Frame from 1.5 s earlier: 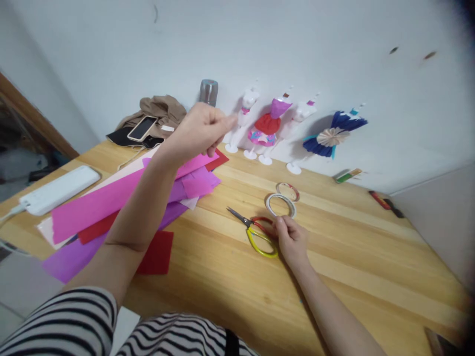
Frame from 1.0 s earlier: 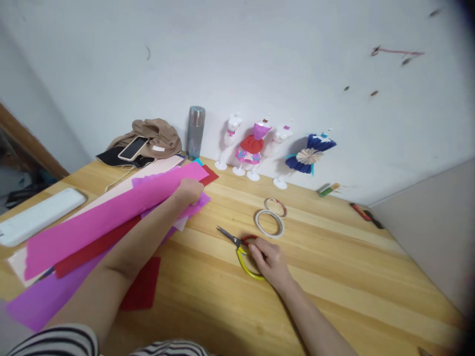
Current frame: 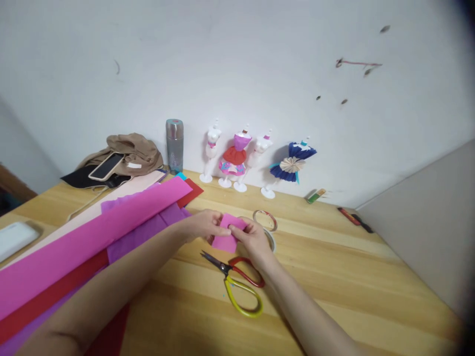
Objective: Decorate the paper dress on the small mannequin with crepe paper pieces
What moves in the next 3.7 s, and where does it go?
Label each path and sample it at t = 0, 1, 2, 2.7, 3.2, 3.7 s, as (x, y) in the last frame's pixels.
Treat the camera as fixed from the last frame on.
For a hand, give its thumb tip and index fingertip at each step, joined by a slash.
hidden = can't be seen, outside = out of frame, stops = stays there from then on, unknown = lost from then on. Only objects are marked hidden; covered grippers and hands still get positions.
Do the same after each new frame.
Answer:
left hand: (236, 234)/(231, 231) (227, 211)/(219, 216) (235, 173)/(230, 168) (235, 167)/(233, 165) (234, 168)/(232, 166) (230, 163)/(227, 160)

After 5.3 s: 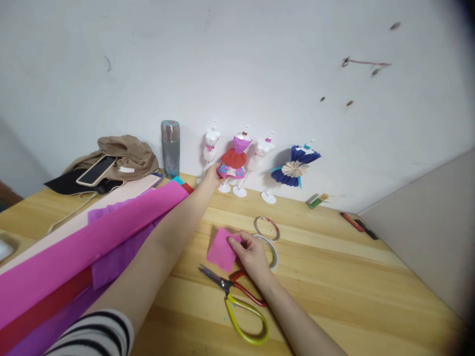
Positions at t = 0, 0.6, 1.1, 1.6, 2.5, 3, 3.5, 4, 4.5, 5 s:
small pink crepe paper square: (223, 249) (221, 250) (221, 250) (221, 252) (220, 252) (220, 253) (220, 253) (219, 251) (222, 256) (203, 292)
right hand: (227, 237)/(231, 247) (227, 238)/(231, 249) (226, 238)/(230, 249) (225, 239)/(229, 250) (225, 240)/(230, 251) (224, 240)/(229, 251) (224, 240)/(229, 251) (224, 239)/(228, 250) (225, 240)/(227, 252) (196, 295)/(198, 312)

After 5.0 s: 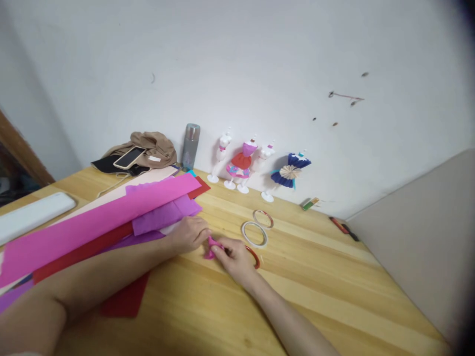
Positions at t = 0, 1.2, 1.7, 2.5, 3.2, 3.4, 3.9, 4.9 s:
small pink crepe paper square: (213, 247) (199, 266) (215, 241) (203, 246) (189, 245) (191, 244) (193, 249) (193, 253)
long bright pink crepe paper strip: (108, 216) (108, 216) (108, 216) (108, 216) (114, 217) (116, 215) (116, 200) (119, 188)
left hand: (208, 230)/(203, 241) (216, 244)/(206, 249) (204, 212)/(198, 231) (194, 217)/(191, 206) (175, 195)/(175, 200) (176, 188)/(176, 193) (166, 170)/(164, 174) (152, 154)/(148, 154)
right hand: (209, 244)/(209, 259) (197, 266)/(194, 270) (223, 235)/(222, 250) (210, 251)/(208, 259) (207, 255)/(192, 247) (208, 255)/(194, 244) (209, 255)/(199, 256) (198, 234)/(196, 239)

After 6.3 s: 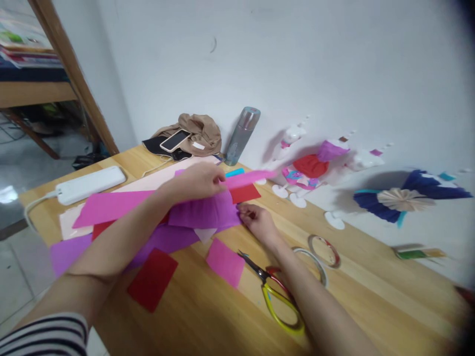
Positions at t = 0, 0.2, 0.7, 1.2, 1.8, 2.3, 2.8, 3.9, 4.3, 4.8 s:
short pale pink crepe paper strip: (205, 234) (205, 234) (205, 234) (205, 234) (203, 224) (263, 240) (278, 241) stops
wrinkled purple crepe paper piece: (202, 212) (202, 212) (198, 201) (205, 187) (209, 198) (189, 178) stops
right hand: (241, 215)/(236, 211) (247, 226)/(242, 223) (236, 253)/(228, 250) (231, 258)/(218, 256) (222, 244)/(208, 243) (289, 247)/(298, 244) (315, 255)/(320, 251) (324, 265)/(328, 267) (318, 265)/(329, 253) (321, 262)/(329, 261)

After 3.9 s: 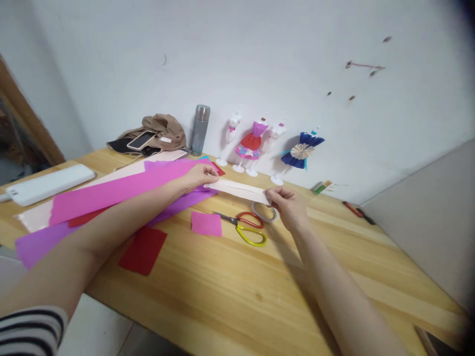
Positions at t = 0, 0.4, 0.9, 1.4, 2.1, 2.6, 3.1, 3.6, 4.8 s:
short pale pink crepe paper strip: (238, 190) (238, 190) (238, 191) (238, 192) (238, 191) (237, 191) (238, 192) (238, 192) (220, 192)
left hand: (220, 179)/(218, 178) (219, 183)/(217, 180) (219, 181)/(216, 180) (217, 184)/(215, 184) (218, 184)/(215, 183) (217, 181)/(215, 182) (215, 181)/(216, 181) (213, 181)/(216, 179) (203, 178)/(203, 179)
right hand: (265, 191)/(269, 194) (263, 194)/(268, 186) (265, 193)/(270, 193) (265, 192)/(270, 196) (264, 192)/(271, 197) (263, 193)/(269, 198) (263, 194)/(270, 199) (262, 198)/(264, 194) (250, 199)/(252, 197)

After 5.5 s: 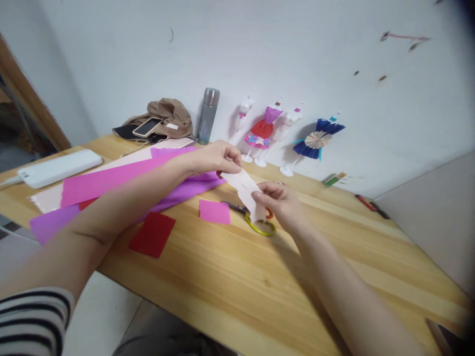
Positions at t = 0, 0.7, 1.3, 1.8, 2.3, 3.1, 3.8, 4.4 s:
short pale pink crepe paper strip: (246, 190) (238, 187) (237, 187) (237, 187) (260, 185) (238, 180) stops
left hand: (239, 172)/(238, 173) (227, 165)/(227, 164) (227, 166)/(227, 164) unknown
right hand: (249, 194)/(249, 194) (253, 187)/(247, 196) (244, 197)/(248, 204) (244, 193)/(248, 200) (261, 180)/(264, 191) (242, 192)/(241, 197) (239, 197)/(243, 204) (238, 198)/(240, 205)

